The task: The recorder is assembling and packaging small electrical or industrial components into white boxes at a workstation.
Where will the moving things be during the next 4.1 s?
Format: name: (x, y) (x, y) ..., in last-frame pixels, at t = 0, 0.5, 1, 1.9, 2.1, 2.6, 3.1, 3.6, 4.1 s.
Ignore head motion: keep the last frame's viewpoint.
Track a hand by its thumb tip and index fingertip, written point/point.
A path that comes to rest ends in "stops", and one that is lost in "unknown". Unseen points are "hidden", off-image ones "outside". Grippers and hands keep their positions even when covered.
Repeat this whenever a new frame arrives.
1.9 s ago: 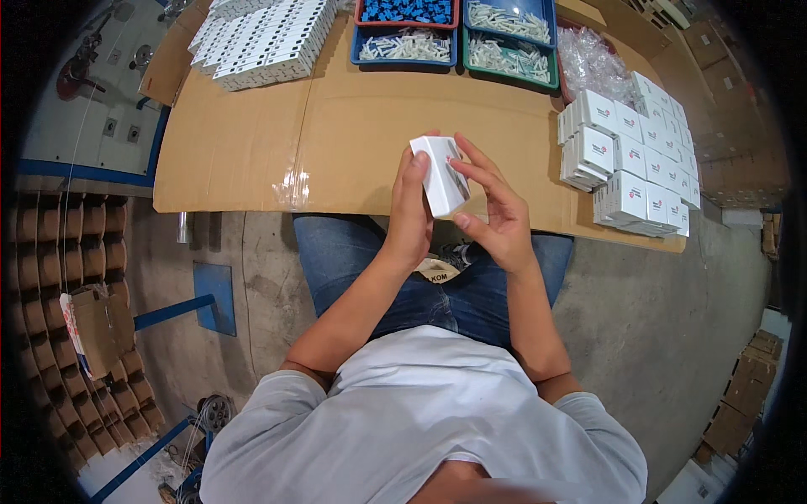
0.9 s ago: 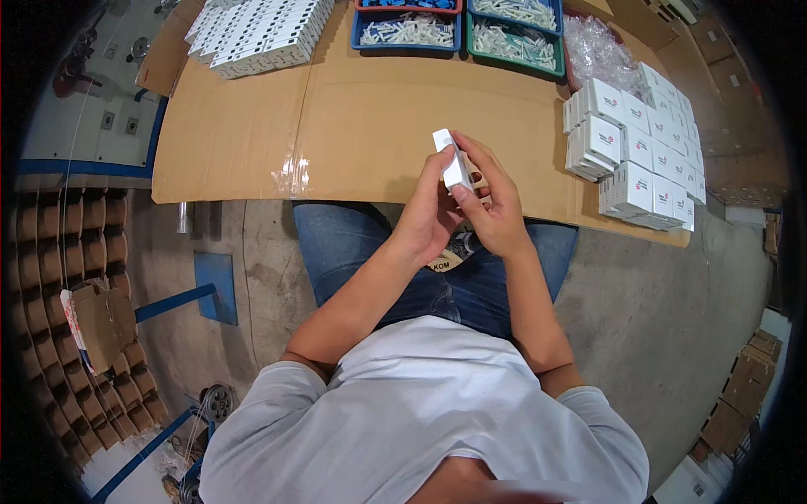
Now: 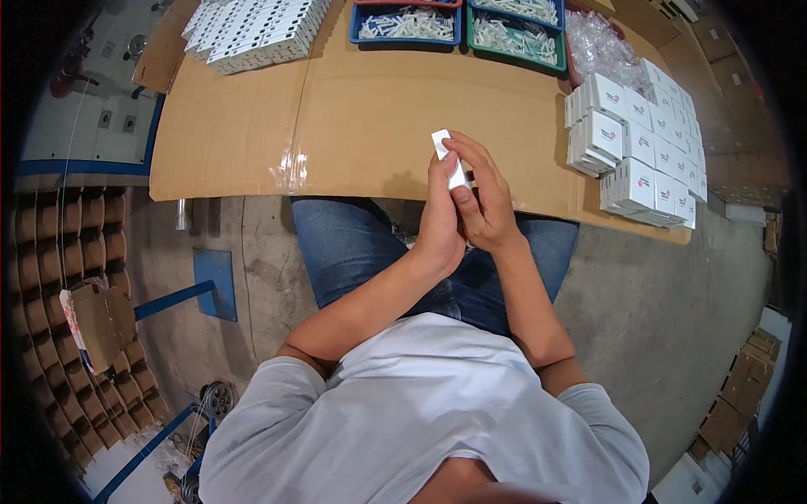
small white box with logo: (450, 160) (448, 161) (449, 164) (446, 171) (445, 169) (454, 170) (467, 162) (465, 163) (472, 161)
left hand: (441, 154)/(467, 155) (440, 156)/(464, 156) (438, 160)/(455, 151) (432, 165)/(457, 160) (428, 165)/(454, 159) (475, 195)/(436, 134) (451, 148)/(477, 155) (454, 151)/(478, 159) (462, 152)/(485, 159)
right hand: (451, 187)/(451, 141) (453, 190)/(448, 142) (462, 193)/(449, 147) (466, 195)/(446, 150) (465, 195)/(446, 149) (495, 166)/(461, 132) (447, 206)/(462, 140) (448, 198)/(460, 138) (466, 194)/(470, 143)

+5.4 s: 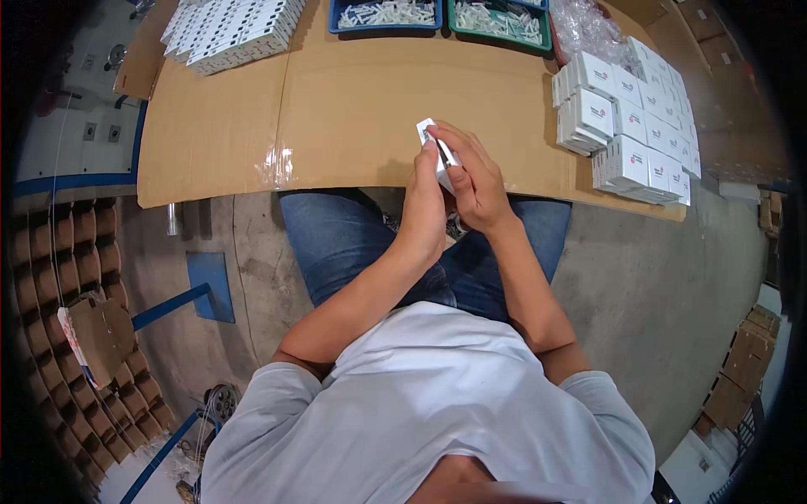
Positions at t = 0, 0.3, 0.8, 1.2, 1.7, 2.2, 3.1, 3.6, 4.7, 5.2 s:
small white box with logo: (440, 154) (449, 151) (425, 158) (427, 159) (430, 148) (426, 147) (432, 156) (443, 158) (440, 151) (437, 149)
left hand: (428, 139)/(455, 142) (430, 136)/(463, 140) (376, 127)/(436, 127) (365, 130)/(432, 128) (399, 120)/(443, 133) (413, 127)/(444, 139) (418, 141)/(449, 144) (436, 145)/(447, 135) (453, 157)/(432, 127) (446, 152)/(431, 129)
right hand: (449, 164)/(438, 130) (479, 158)/(454, 119) (427, 205)/(425, 139) (421, 215)/(429, 133) (435, 186)/(435, 129) (452, 166)/(432, 131) (471, 170)/(439, 135) (500, 172)/(449, 130) (458, 154)/(446, 132) (453, 150)/(442, 133)

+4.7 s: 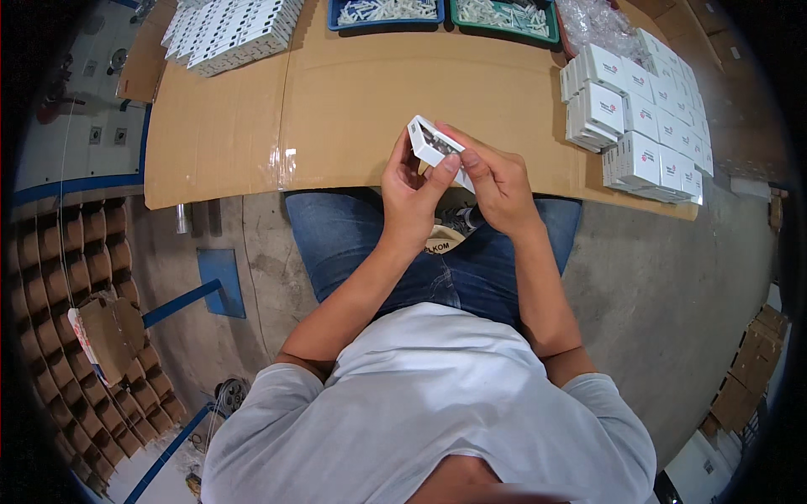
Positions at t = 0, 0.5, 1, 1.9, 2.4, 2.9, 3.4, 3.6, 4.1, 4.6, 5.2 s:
small white box with logo: (440, 150) (437, 148) (435, 143) (464, 140) (453, 144) (435, 139) (425, 138) (424, 139) (424, 140) (424, 141) (420, 151)
left hand: (454, 157)/(432, 125) (447, 152)/(431, 127) (453, 153)/(418, 115) (448, 160)/(432, 108) (446, 134)/(468, 144) (436, 132)/(439, 126) (438, 142)/(423, 123) (435, 141)/(420, 121) (432, 144)/(420, 117) (432, 144)/(419, 120) (404, 129)/(424, 122)
right hand: (459, 154)/(446, 130) (454, 149)/(442, 132) (463, 148)/(443, 125) (462, 156)/(459, 109) (448, 172)/(448, 117) (451, 175)/(444, 117) (443, 181)/(443, 129) (443, 180)/(443, 129) (444, 178)/(443, 130) (445, 178)/(441, 132) (435, 199)/(438, 128)

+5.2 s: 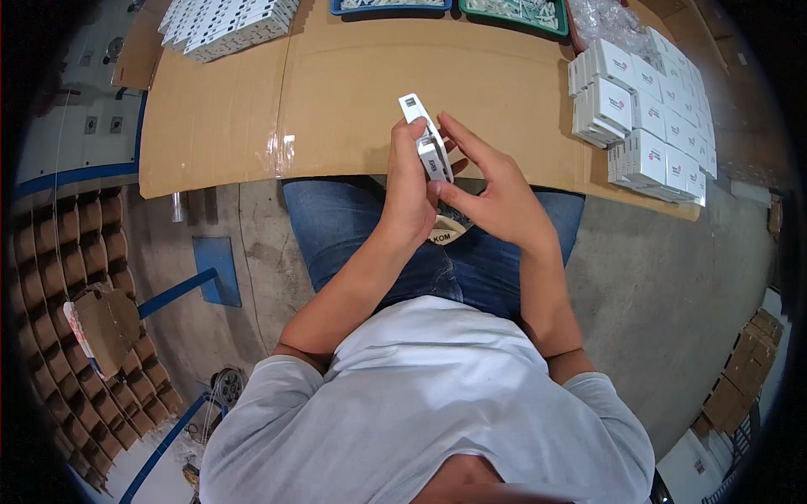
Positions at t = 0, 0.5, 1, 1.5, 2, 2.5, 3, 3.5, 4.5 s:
small white box with logo: (426, 139) (421, 140) (427, 138) (423, 120) (432, 130) (439, 140) (432, 136) (428, 145) (434, 132)
left hand: (410, 116)/(431, 109) (398, 113)/(431, 121) (389, 103)/(438, 117) (390, 101)/(436, 105) (405, 107)/(456, 118) (414, 114)/(458, 134) (411, 118)/(448, 132) (408, 120)/(452, 133) (381, 120)/(472, 148)
right hand: (440, 189)/(445, 116) (430, 188)/(433, 123) (428, 183)/(435, 128) (434, 173)/(444, 113) (440, 171)/(445, 124) (444, 168)/(449, 119) (434, 164)/(430, 119) (439, 159)/(429, 121) (481, 153)/(465, 130)

